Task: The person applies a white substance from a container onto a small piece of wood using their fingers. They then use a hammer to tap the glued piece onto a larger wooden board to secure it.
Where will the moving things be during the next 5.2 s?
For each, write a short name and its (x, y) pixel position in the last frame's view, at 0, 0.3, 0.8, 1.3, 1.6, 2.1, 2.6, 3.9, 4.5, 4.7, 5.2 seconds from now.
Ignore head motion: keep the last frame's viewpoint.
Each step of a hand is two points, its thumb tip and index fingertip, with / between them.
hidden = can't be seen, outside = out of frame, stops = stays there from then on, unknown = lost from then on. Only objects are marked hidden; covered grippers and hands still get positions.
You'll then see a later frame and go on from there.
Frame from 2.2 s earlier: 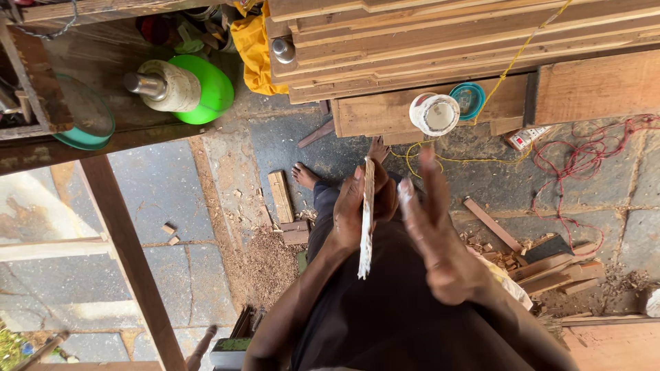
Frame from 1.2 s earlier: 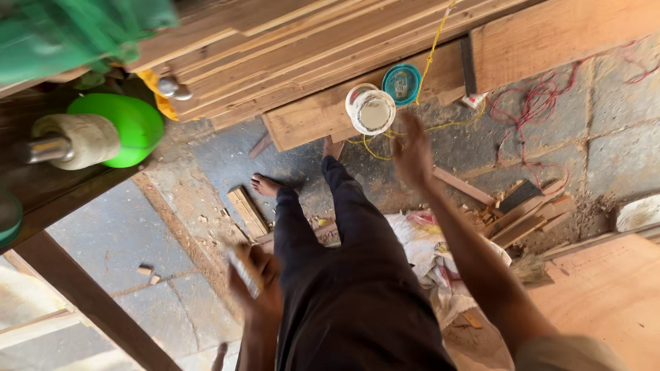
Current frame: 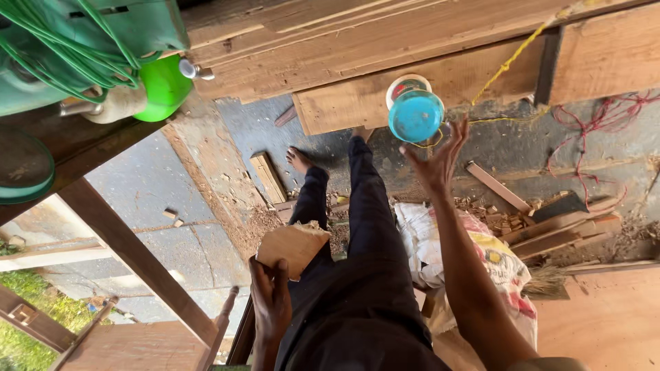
small broken plywood piece: (293, 248) (289, 252) (265, 249) (259, 221) (190, 190) (169, 193) (144, 197) outside outside outside outside
teal round plastic lid: (416, 115) (409, 115) (411, 119) (400, 139) (400, 139) (400, 139) (400, 139) hidden hidden hidden hidden
ball-peen hammer with wooden handle: hidden hidden outside outside outside hidden (311, 279) hidden outside outside outside
left hand: (283, 264)/(277, 266) (280, 267)/(276, 268) (267, 272)/(254, 260) (249, 240)/(239, 231) (190, 213)/(161, 194) (22, 217)/outside (121, 192)/(113, 178) outside outside outside outside
right hand: (397, 147)/(446, 111) (401, 137)/(380, 111) (388, 136)/(383, 97) (380, 138)/(394, 93) (246, 134)/(241, 108) outside (280, 274)/(310, 267) outside outside outside outside

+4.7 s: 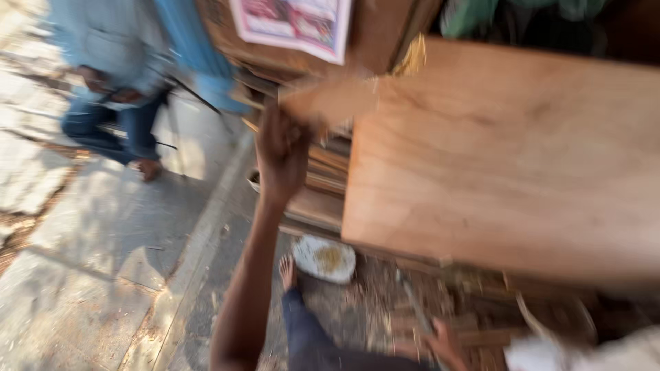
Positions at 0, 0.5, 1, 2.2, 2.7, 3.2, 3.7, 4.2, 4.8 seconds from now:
small broken plywood piece: (330, 101) (376, 43) (381, 48) (383, 58) (385, 53) (386, 46) (383, 52) stops
ball-peen hammer with wooden handle: (418, 307) (414, 269) (402, 278) (395, 290) (394, 294) (401, 291) (398, 292) (395, 296) (402, 278)
left hand: (313, 123)/(302, 107) (357, 50)/(355, 33) (364, 55)/(357, 43) (364, 66)/(360, 45) (367, 61)/(364, 36) (368, 53)/(370, 23) (364, 60)/(364, 33) (367, 63)/(370, 31) (365, 60)/(365, 19)
right hand: (415, 329)/(424, 319) (402, 290)/(411, 286) (394, 292)/(401, 293) (384, 301)/(394, 299) (384, 304)/(395, 302) (391, 306)/(404, 299) (389, 306)/(402, 302) (386, 313)/(398, 306) (392, 297)/(406, 290)

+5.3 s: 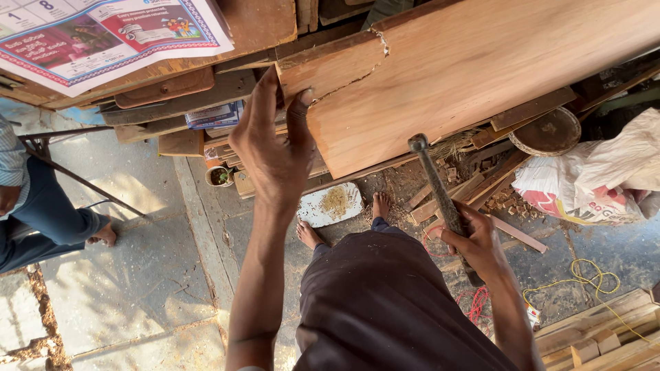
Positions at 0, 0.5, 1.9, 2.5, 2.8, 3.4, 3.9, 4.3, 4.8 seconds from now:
ball-peen hammer with wooden handle: (441, 198) (399, 190) (291, 192) (293, 187) (306, 195) (356, 130) (434, 30) (504, 30) (588, 41)
left hand: (299, 91)/(280, 68) (329, 84)/(288, 75) (327, 86)/(300, 83) (331, 88)/(299, 97) (329, 87)/(308, 82) (328, 80)/(296, 120) (330, 80)/(301, 117) (334, 83)/(299, 125) (329, 89)/(278, 63)
right hand: (442, 233)/(443, 204) (410, 226)/(405, 204) (294, 221)/(305, 178) (300, 215)/(314, 173) (313, 240)/(327, 195) (517, 136)/(520, 104) (503, 67)/(486, 39) (514, 60)/(493, 34) (562, 88)/(570, 58)

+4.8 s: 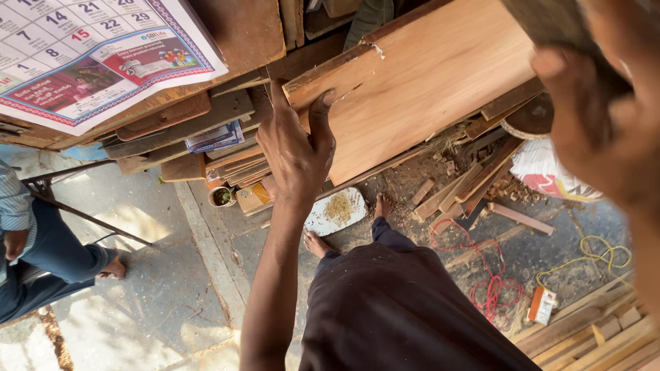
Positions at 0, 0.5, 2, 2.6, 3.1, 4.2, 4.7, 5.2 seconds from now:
small broken plywood piece: (330, 79) (329, 77) (226, 87) (300, 82) (310, 83) (322, 76) (322, 73) (323, 63)
ball-peen hammer with wooden handle: (562, 31) (481, 118) (489, 129) (485, 141) (489, 150) (479, 162) (464, 150) (511, 89)
left hand: (325, 102)/(275, 83) (348, 87)/(328, 44) (231, 96)/(217, 72) (317, 84)/(316, 51) (321, 75)/(320, 45) (339, 76)/(333, 53) (335, 72)/(321, 50) (344, 71)/(311, 42)
right hand: (545, 76)/(548, 48) (469, 144)/(461, 134) (471, 141)/(462, 141) (472, 157)/(463, 157) (479, 163)/(470, 163) (469, 173)/(463, 174) (452, 167)/(451, 170) (476, 120)/(473, 103)

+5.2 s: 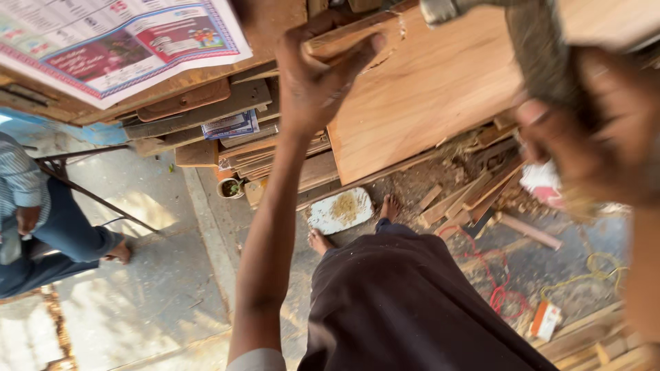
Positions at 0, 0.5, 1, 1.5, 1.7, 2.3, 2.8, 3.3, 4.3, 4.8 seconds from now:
small broken plywood piece: (356, 39) (351, 46) (353, 41) (368, 51) (362, 52) (360, 44) (356, 43) (361, 52) (364, 40) (362, 51)
ball-peen hammer with wooden handle: (544, 72) (273, 47) (252, 29) (582, 125) (502, 250) (259, 197) (317, 161) (274, 182) (308, 163) (303, 176)
left hand: (376, 47)/(345, 17) (380, 53)/(370, 33) (381, 51)/(347, 29) (376, 64)/(362, 28) (376, 69)/(366, 32) (368, 51)/(363, 58) (364, 47)/(345, 65) (368, 49)/(350, 69) (374, 47)/(356, 67) (378, 52)/(350, 70)
right hand: (506, 103)/(503, 87) (433, 57)/(445, 43) (427, 49)/(447, 39) (509, 138)/(510, 153) (489, 228)/(483, 237) (267, 208)/(265, 193) (308, 190)/(302, 181) (278, 196)/(280, 177) (311, 185)/(306, 174) (312, 186)/(309, 171)

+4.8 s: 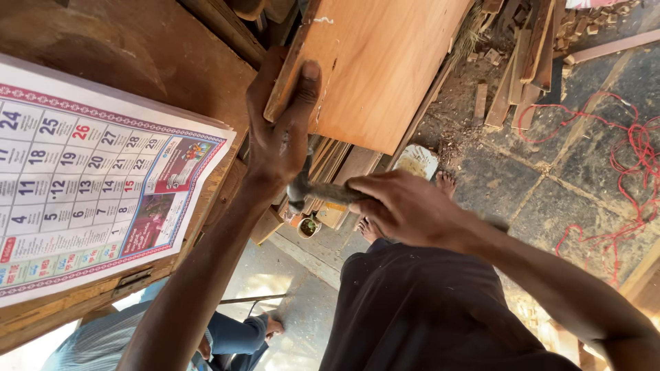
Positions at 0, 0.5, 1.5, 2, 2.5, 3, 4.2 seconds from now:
small broken plywood piece: (301, 70) (299, 68) (293, 71) (289, 76) (309, 69) (307, 63) (303, 76)
ball-peen hammer with wooden handle: (345, 196) (433, 207) outside (372, 15) (433, 180) (320, 213) (410, 210)
left hand: (314, 60)/(306, 92) (316, 62)/(299, 75) (307, 59)/(284, 57) (302, 57)/(291, 58) (321, 70)/(301, 81) (313, 57)/(306, 78) (323, 93)/(293, 54)
right hand: (358, 199)/(347, 187) (424, 229)/(419, 207) (395, 19)/outside (421, 55)/(434, 41) (412, 188)/(425, 172) (339, 228)/(324, 199) (415, 229)/(408, 183)

